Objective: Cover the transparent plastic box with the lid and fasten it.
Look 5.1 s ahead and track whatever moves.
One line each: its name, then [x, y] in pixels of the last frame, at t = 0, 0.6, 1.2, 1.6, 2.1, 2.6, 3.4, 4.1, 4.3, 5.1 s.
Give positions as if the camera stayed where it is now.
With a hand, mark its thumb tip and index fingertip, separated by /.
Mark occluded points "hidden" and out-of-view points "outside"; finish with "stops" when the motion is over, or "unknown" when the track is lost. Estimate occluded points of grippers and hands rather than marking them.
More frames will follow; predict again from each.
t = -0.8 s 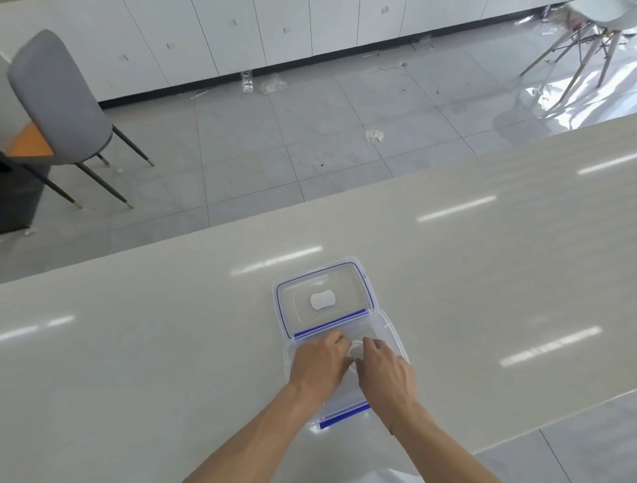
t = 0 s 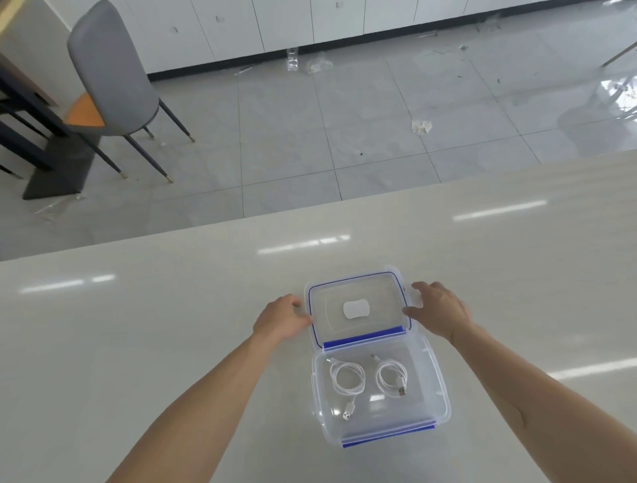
clear plastic lid with blue seal: [357, 308] [360, 288] [376, 319] [374, 366] [375, 377] [378, 381] [375, 382] [369, 374] stops
left hand: [312, 318]/[299, 306] [305, 287]/[306, 284] [301, 345]/[310, 329] [321, 396]/[307, 369] [324, 406]/[309, 379] [325, 408]/[310, 380] [362, 395]/[342, 348] [351, 373]/[341, 334] [356, 355]/[338, 318] [352, 353]/[340, 323]
right hand: [404, 308]/[412, 286] [414, 282]/[414, 279] [446, 314]/[436, 311] [432, 372]/[432, 351] [432, 379]/[434, 357] [433, 388]/[438, 360] [393, 376]/[397, 333] [387, 371]/[396, 333] [393, 353]/[394, 313] [393, 356]/[388, 312]

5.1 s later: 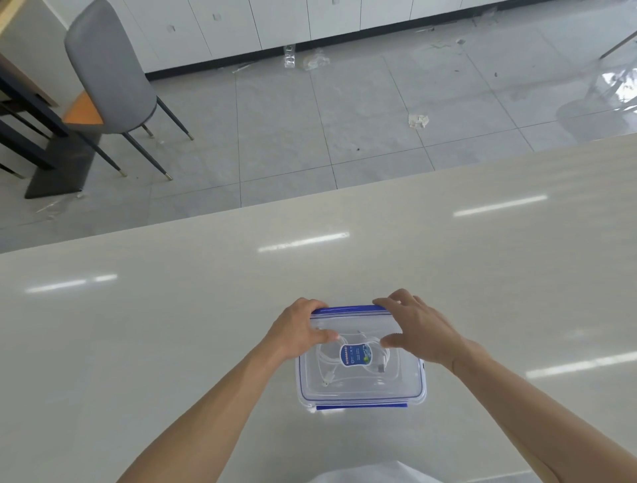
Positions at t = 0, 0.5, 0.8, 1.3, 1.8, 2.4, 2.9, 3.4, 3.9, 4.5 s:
left hand: [339, 334]/[329, 307] [347, 333]/[329, 303] [348, 328]/[327, 301] [346, 328]/[330, 309] [324, 361]/[294, 333] [325, 381]/[316, 379] [327, 396]/[322, 392] [345, 400]/[320, 331] [347, 412]/[353, 350] [346, 406]/[353, 352]
right hand: [378, 337]/[375, 295] [364, 329]/[375, 305] [362, 326]/[373, 307] [364, 326]/[375, 310] [367, 369]/[360, 338] [368, 370]/[362, 350] [366, 415]/[363, 370] [371, 413]/[361, 369] [371, 411]/[360, 368] [375, 407]/[366, 364]

